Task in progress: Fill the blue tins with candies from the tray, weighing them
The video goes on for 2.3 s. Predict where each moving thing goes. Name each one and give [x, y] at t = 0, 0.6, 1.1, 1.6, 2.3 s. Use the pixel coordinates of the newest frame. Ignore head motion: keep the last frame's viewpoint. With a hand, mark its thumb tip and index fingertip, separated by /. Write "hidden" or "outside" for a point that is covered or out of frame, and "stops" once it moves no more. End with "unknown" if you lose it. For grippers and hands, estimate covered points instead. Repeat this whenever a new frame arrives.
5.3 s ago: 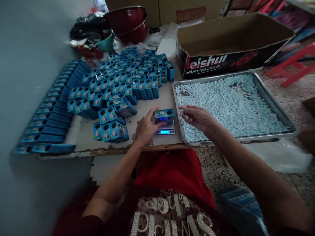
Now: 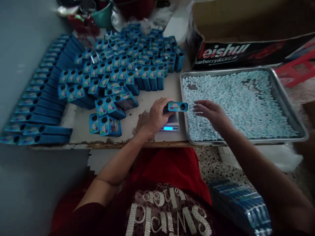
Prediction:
blue candy tin: [177, 108] [199, 93] [170, 105] [171, 110] [171, 110]
left hand: [172, 110]/[176, 104] [196, 98]/[204, 102] [173, 110]/[165, 100] [148, 120]/[143, 111] [155, 117]/[148, 103]
right hand: [192, 103]/[193, 104] [205, 101]/[203, 100] [203, 104]/[204, 102] unknown

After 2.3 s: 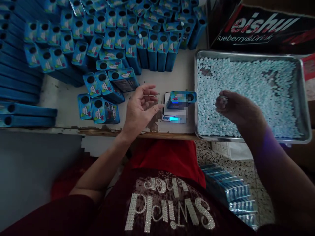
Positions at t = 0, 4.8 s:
left hand: [162, 105]/[155, 87] [132, 104]/[133, 86]
right hand: [220, 94]/[221, 97] [214, 101]/[216, 98]

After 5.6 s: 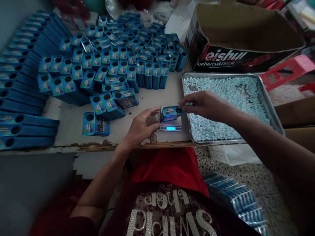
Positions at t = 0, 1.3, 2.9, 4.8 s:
left hand: [163, 124]/[160, 109] [157, 112]/[155, 102] [153, 118]/[153, 101] [165, 116]/[165, 99]
right hand: [181, 109]/[179, 109] [211, 105]/[214, 107] [201, 115]/[205, 116] [211, 112]/[214, 110]

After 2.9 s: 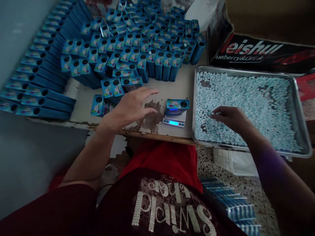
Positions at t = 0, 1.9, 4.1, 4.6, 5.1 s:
blue candy tin: [177, 106] [177, 106] [54, 91] [53, 89] [52, 87]
blue candy tin: [100, 106] [100, 106] [97, 114] [181, 106] [179, 106]
left hand: [157, 109]/[159, 92] [168, 108]/[171, 91] [67, 88]/[68, 86] unknown
right hand: [209, 115]/[214, 116] [221, 112]/[225, 111] [115, 113]/[115, 117] [188, 108]/[190, 109] [214, 123]/[215, 115]

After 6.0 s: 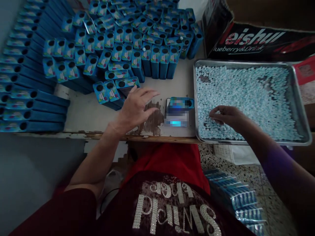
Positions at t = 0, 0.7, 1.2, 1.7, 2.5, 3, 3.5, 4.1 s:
blue candy tin: [181, 105] [189, 101] [216, 99] [179, 105] [182, 105] [182, 105] [186, 107] [189, 97]
left hand: [154, 107]/[159, 94] [181, 102]/[187, 97] [203, 93]/[214, 93] [178, 111]/[172, 101] [165, 108]/[152, 79] [179, 108]/[177, 83] [180, 107]/[188, 102] [182, 103]/[197, 100]
right hand: [207, 115]/[211, 115] [206, 99]/[205, 102] [215, 99]/[215, 100] [207, 101]/[206, 104] [207, 99]/[211, 102] [201, 86]/[207, 96] [203, 97]/[205, 94] [200, 106]/[201, 100]

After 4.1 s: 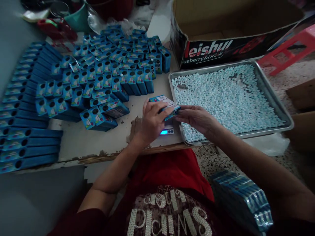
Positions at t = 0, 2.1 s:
right hand: [178, 113]/[177, 107] [112, 113]/[102, 115]

